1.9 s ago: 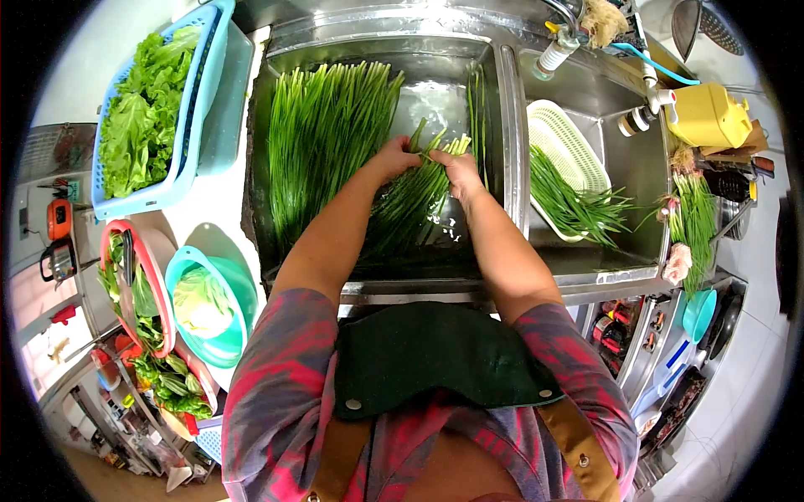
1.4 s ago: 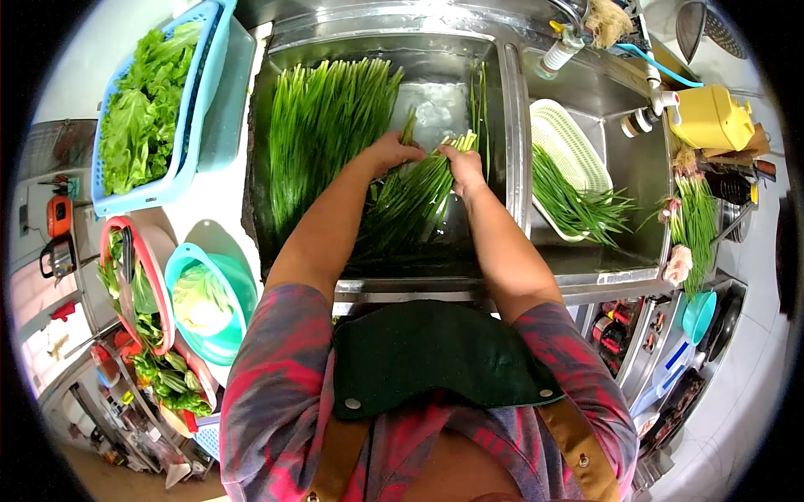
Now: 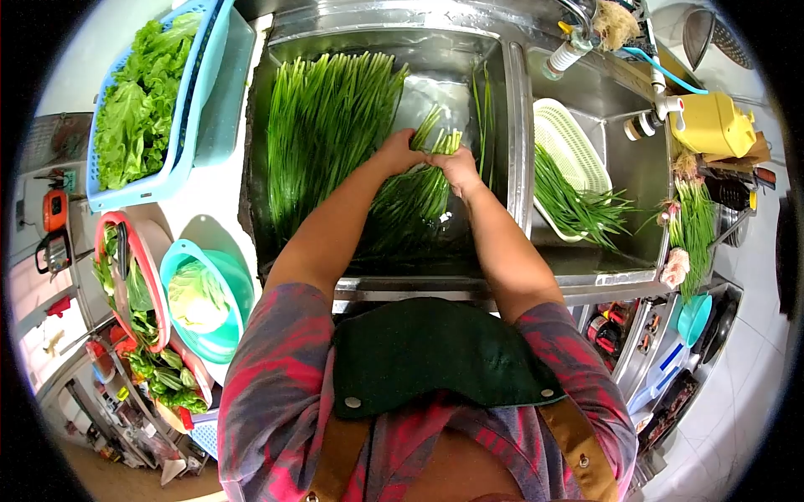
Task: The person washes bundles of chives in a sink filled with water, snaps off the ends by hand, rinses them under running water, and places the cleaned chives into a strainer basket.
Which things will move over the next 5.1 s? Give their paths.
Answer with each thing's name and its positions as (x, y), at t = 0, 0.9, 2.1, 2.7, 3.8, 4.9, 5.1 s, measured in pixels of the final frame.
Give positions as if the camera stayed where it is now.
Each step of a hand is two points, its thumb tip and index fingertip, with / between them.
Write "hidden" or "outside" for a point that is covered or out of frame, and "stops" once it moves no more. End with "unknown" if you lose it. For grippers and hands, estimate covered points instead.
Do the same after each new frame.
bunch of green chives: (425, 186) (426, 187) (424, 187) (425, 189) (428, 186) (442, 179) (447, 153)
left hand: (427, 158)/(419, 137) (418, 150)/(416, 152) (420, 149)/(420, 146) (418, 147)/(416, 150) (421, 160)/(419, 153) (389, 195)/(387, 193) (396, 174)/(395, 165)
right hand: (430, 159)/(432, 147) (431, 154)/(430, 151) (430, 152)/(428, 150) (435, 150)/(435, 149) (434, 150)/(437, 155) (461, 132)/(460, 125) (452, 82)/(453, 65)

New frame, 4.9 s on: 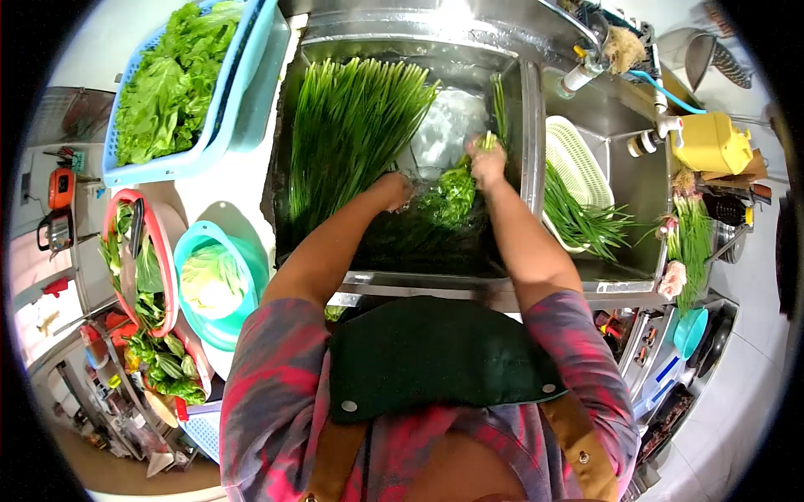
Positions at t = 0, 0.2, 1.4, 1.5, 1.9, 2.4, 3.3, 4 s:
bunch of green chives: (457, 186) (471, 158) (451, 202) (454, 216) (457, 234) (448, 197) (477, 169) (458, 204)
swivel faucet with white filter: (590, 40) (590, 40) (590, 40) (590, 40) (590, 40) (590, 40) (553, 11) (471, 56)
left hand: (407, 197)/(405, 196) (419, 176)/(418, 168) (433, 108)/(463, 119) (450, 142)/(465, 134) (483, 206)/(476, 167) (430, 114)/(439, 98) (482, 60)/(474, 60) (462, 166)/(465, 160)
right hand: (478, 142)/(477, 136) (481, 95)/(482, 79) (467, 158)/(474, 154) (483, 124)/(487, 126) (631, 18)/(612, 12) (480, 174)/(468, 99) (589, 53)/(611, 37) (500, 88)/(487, 78)

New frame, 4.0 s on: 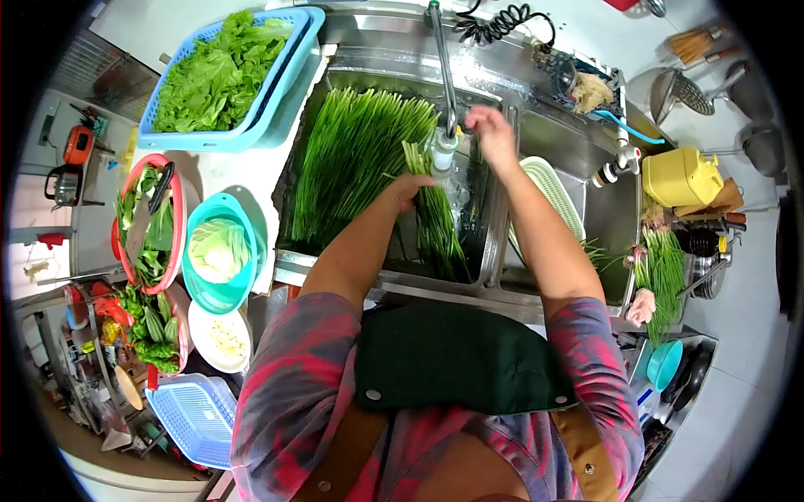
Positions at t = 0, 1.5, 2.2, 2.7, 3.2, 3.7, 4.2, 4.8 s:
bunch of green chives: (435, 213) (433, 219) (441, 217) (430, 196) (599, 172) (573, 207) (549, 233) (549, 233)
bunch of green chives: hidden hidden hidden hidden hidden (405, 149) (359, 193) (357, 159)
left hand: (441, 182)/(444, 179) (445, 156)/(445, 154) (434, 153)/(437, 161) (442, 156)/(443, 155) (437, 206)/(435, 202) (432, 132)/(417, 106) (365, 141)/(356, 132) (371, 144)/(370, 139)
right hand: (476, 121)/(467, 113) (423, 189)/(448, 167) (431, 216)/(425, 210) (443, 158)/(442, 156) (673, 149)/(670, 145) (567, 203)/(575, 195) (545, 176)/(559, 163) (409, 203)/(407, 185)

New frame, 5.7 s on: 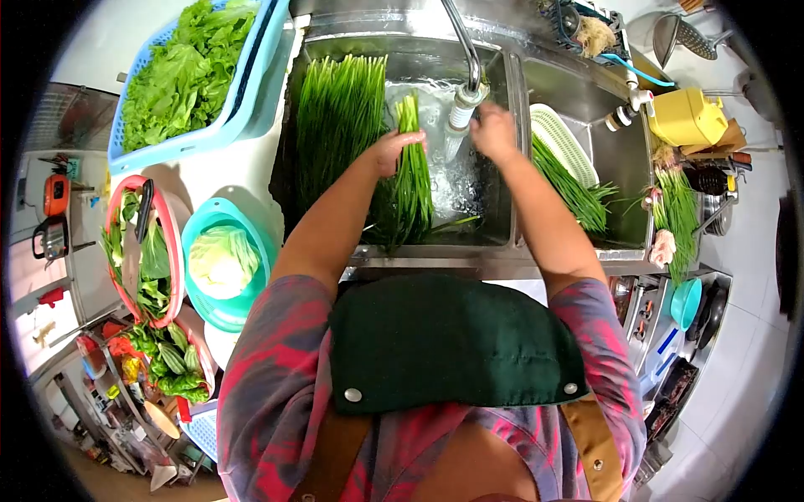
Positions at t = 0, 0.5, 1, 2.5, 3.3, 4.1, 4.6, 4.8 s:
bunch of green chives: (410, 169) (417, 170) (417, 170) (421, 173) (423, 177) (421, 178) (416, 178) (427, 181)
right hand: (471, 123)/(480, 103) (431, 116)/(432, 115) (431, 131)/(431, 134) (430, 134)/(427, 142) (430, 137)/(437, 128) (432, 130)/(433, 129) (476, 113)/(481, 116) (431, 146)/(432, 140)

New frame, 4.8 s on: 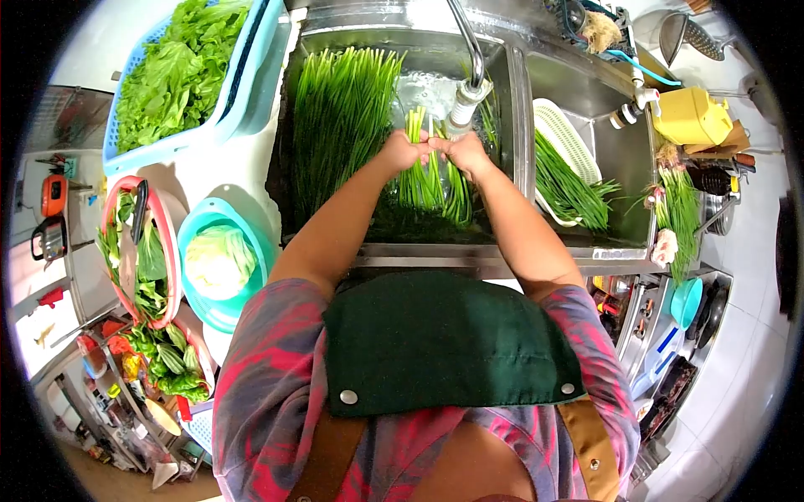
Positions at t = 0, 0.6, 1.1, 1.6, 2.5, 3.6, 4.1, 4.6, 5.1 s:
bunch of green chives: (427, 178) (430, 175) (433, 177) (539, 182) (583, 213) (427, 169) stops
left hand: (432, 148)/(435, 143) (432, 142)/(431, 139) (431, 143)/(431, 141) (384, 123)/(374, 112) (474, 165)/(468, 159) (417, 134)/(419, 126) (429, 139)/(430, 127) (432, 144)/(434, 132) (428, 136)/(432, 131)
right hand: (431, 142)/(433, 136) (436, 139)/(435, 132) (450, 145)/(445, 130) (621, 136)/(612, 130) (688, 165)/(677, 160) (429, 127)/(434, 123) (432, 132)/(434, 124) (437, 138)/(436, 124) (434, 127)/(437, 126)

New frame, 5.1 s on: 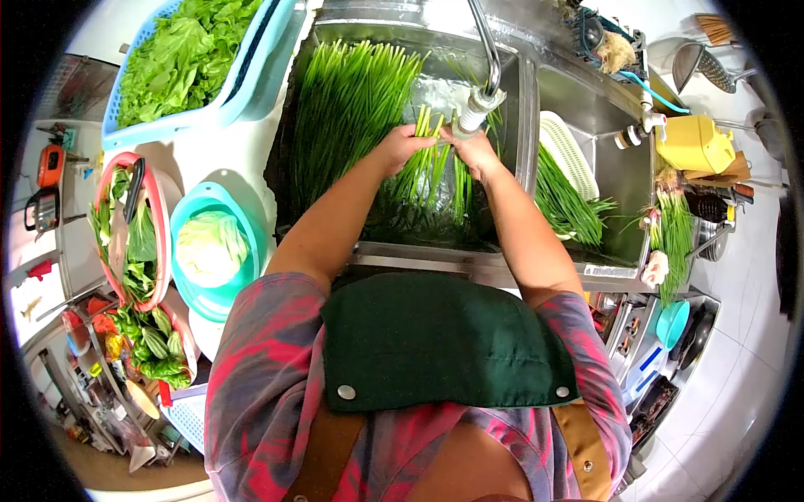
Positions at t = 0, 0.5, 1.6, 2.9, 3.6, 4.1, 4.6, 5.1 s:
bunch of green chives: (433, 173) (429, 173) (435, 177) (436, 174) (487, 171) (499, 137) (455, 182) (438, 177)
left hand: (434, 138)/(437, 134) (427, 139)/(429, 138) (428, 139)/(423, 137) (435, 134)/(437, 132) (452, 130)/(454, 123) (436, 170)/(429, 156) (430, 126)/(430, 124) (417, 128)/(423, 130)
right hand: (441, 131)/(443, 129) (443, 133)/(443, 128) (464, 129)/(467, 130) (447, 129)/(449, 127) (489, 110)/(486, 113) (567, 68)/(553, 69) (452, 130)/(454, 127) (437, 131)/(436, 126)

